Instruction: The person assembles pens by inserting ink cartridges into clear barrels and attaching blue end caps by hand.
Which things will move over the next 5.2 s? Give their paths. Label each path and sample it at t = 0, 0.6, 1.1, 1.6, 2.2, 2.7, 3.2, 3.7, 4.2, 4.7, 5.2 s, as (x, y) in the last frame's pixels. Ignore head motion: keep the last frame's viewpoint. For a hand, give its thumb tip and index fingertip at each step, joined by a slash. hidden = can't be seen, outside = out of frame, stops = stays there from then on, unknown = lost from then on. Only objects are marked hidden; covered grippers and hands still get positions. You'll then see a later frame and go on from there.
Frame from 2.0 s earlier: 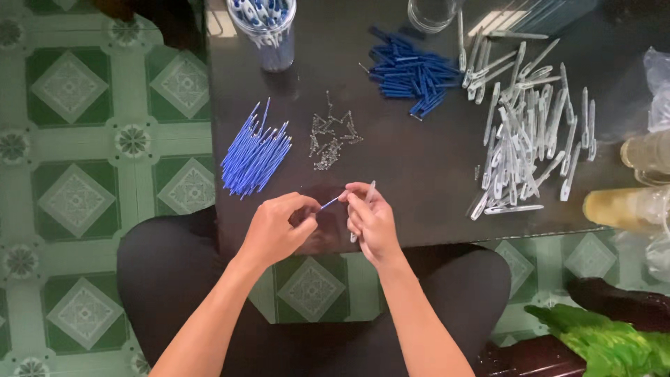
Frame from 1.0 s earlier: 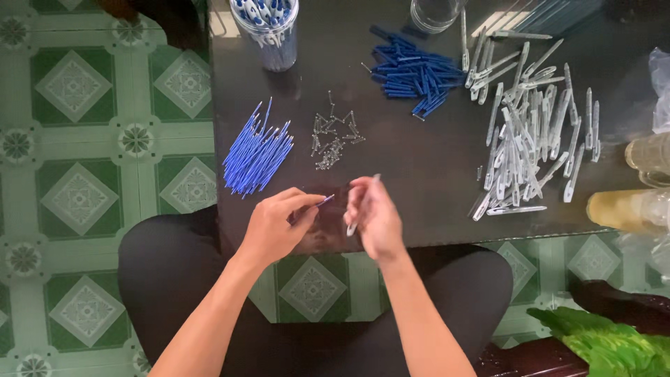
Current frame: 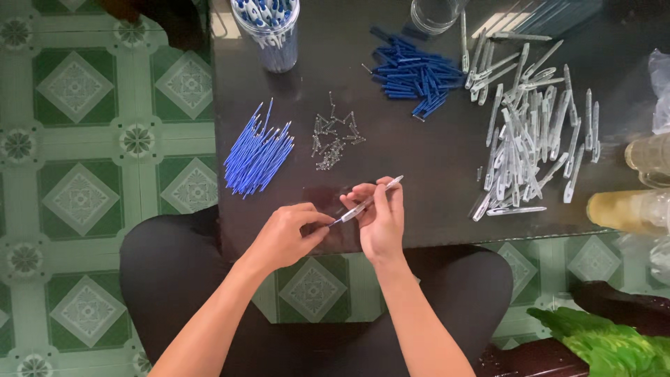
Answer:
clear pen barrel: (372, 199) (349, 197) (295, 156) (278, 146) (258, 150) (253, 157) (272, 168) (298, 193) (268, 58) hidden hidden
blue ink cartridge: (335, 222) (319, 214) (306, 207) (302, 203) (304, 197) (305, 196) (314, 198) hidden hidden hidden hidden
blue end cap: hidden hidden hidden hidden (346, 204) (334, 208) (327, 207) (326, 214) hidden hidden hidden
left hand: (325, 230)/(332, 223) (329, 225)/(329, 208) (310, 195)/(305, 185) (302, 185)/(295, 177) (296, 181)/(292, 173) (294, 182)/(290, 175) (314, 192)/(308, 185) (333, 221)/(325, 217) (244, 107)/(243, 90) (227, 4)/(233, 13) outside
right hand: (384, 186)/(380, 183) (341, 188)/(339, 196) (401, 103)/(397, 98) (393, 109)/(397, 109) (357, 204)/(363, 200) (345, 215)/(352, 212) (331, 217)/(337, 214) (321, 221)/(326, 225) (333, 213)/(330, 215) (336, 213)/(331, 218) (466, 169)/(458, 166)

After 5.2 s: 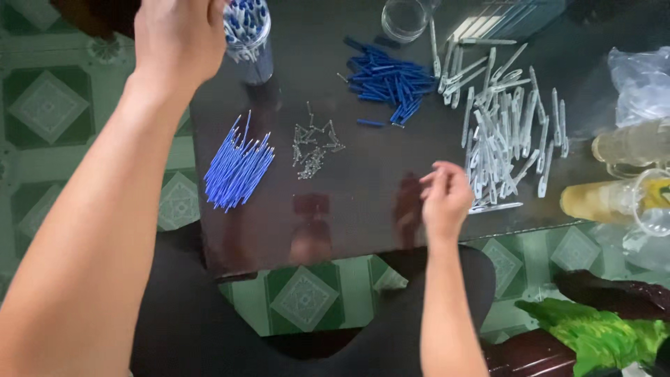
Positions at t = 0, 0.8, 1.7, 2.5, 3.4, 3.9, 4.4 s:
clear pen barrel: hidden (466, 143) (351, 180) (358, 212) (354, 217) (345, 216) (352, 208)
blue ink cartridge: hidden hidden (289, 185) (319, 225) (316, 225) (308, 217) (319, 240)
left hand: (216, 5)/(213, 8) (259, 187)/(254, 189) (278, 204)/(277, 203) (300, 235)/(307, 230) (299, 233)/(308, 226) (300, 228)/(311, 213) (309, 249)/(320, 236)
right hand: (440, 167)/(432, 164) (470, 144)/(473, 145) (348, 186)/(352, 184) (342, 216)/(336, 212) (336, 216)/(332, 213) (343, 206)/(332, 204) (362, 196)/(352, 189)

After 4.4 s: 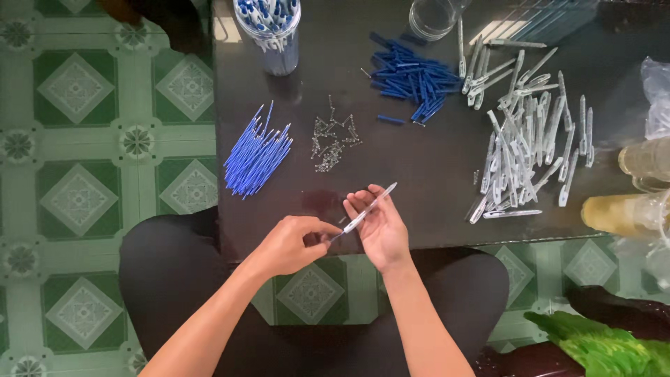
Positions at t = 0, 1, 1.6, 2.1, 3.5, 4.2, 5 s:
clear pen barrel: (370, 207) (251, 158) (263, 167) (261, 167) (308, 188) (281, 169) hidden
blue ink cartridge: (336, 237) (301, 194) (312, 200) (310, 197) hidden hidden hidden
blue end cap: (392, 119) hidden (330, 209) (324, 207) (330, 214) hidden hidden
left hand: (326, 245)/(336, 233) (289, 183)/(285, 176) (301, 189)/(294, 181) (302, 190)/(295, 181) (323, 212)/(318, 222) (304, 190)/(311, 186) (273, 13)/(268, 14)
right hand: (380, 196)/(371, 188) (386, 140)/(388, 143) (333, 212)/(332, 211) (332, 213)/(331, 212) (331, 225)/(334, 215) (330, 215)/(329, 212) (347, 205)/(345, 206)

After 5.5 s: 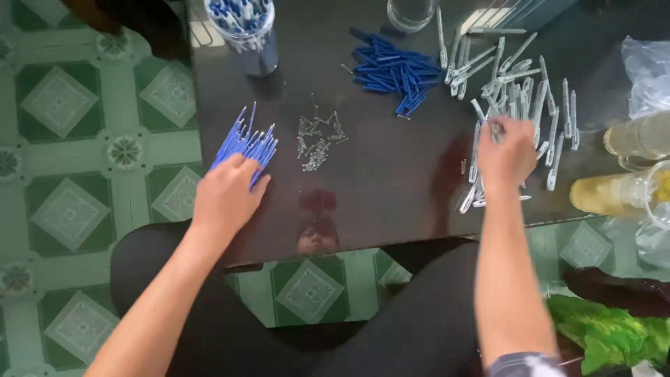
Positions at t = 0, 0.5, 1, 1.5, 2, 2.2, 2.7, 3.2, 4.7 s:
clear pen barrel: hidden (492, 121) (362, 161) (362, 173) (358, 196) (359, 195) (343, 199) (363, 194) (250, 160)
blue ink cartridge: hidden hidden (274, 165) (303, 202) (320, 215) (321, 215) (317, 210) (324, 219) (284, 207)
left hand: (265, 181)/(257, 174) (260, 175)/(256, 178) (267, 184)/(265, 183) (297, 219)/(299, 215) (311, 228)/(312, 224) (311, 229)/(313, 225) (307, 220)/(316, 210) (311, 231)/(318, 220) (275, 194)/(261, 169)
right hand: (485, 130)/(490, 127) (499, 115)/(487, 125) (350, 166)/(358, 158) (352, 185)/(352, 182) (337, 203)/(336, 197) (336, 201)/(336, 197) (346, 201)/(333, 199) (370, 191)/(369, 187) (334, 144)/(335, 143)

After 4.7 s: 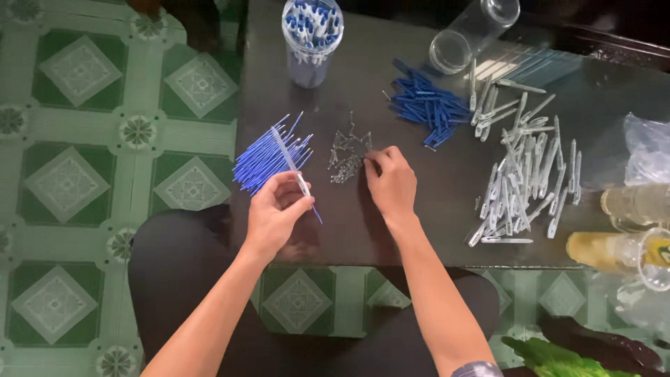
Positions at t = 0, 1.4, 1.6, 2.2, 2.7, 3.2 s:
clear pen barrel: (291, 162) (286, 169) (285, 169) (282, 163) (277, 165) (279, 171)
blue end cap: hidden hidden (447, 149) (387, 199) (348, 222) (344, 222)
right hand: (369, 160)/(369, 159) (449, 139)/(457, 138) (457, 150)/(460, 149) (388, 210)/(386, 207) (342, 225)/(351, 222) (340, 226)/(349, 223)

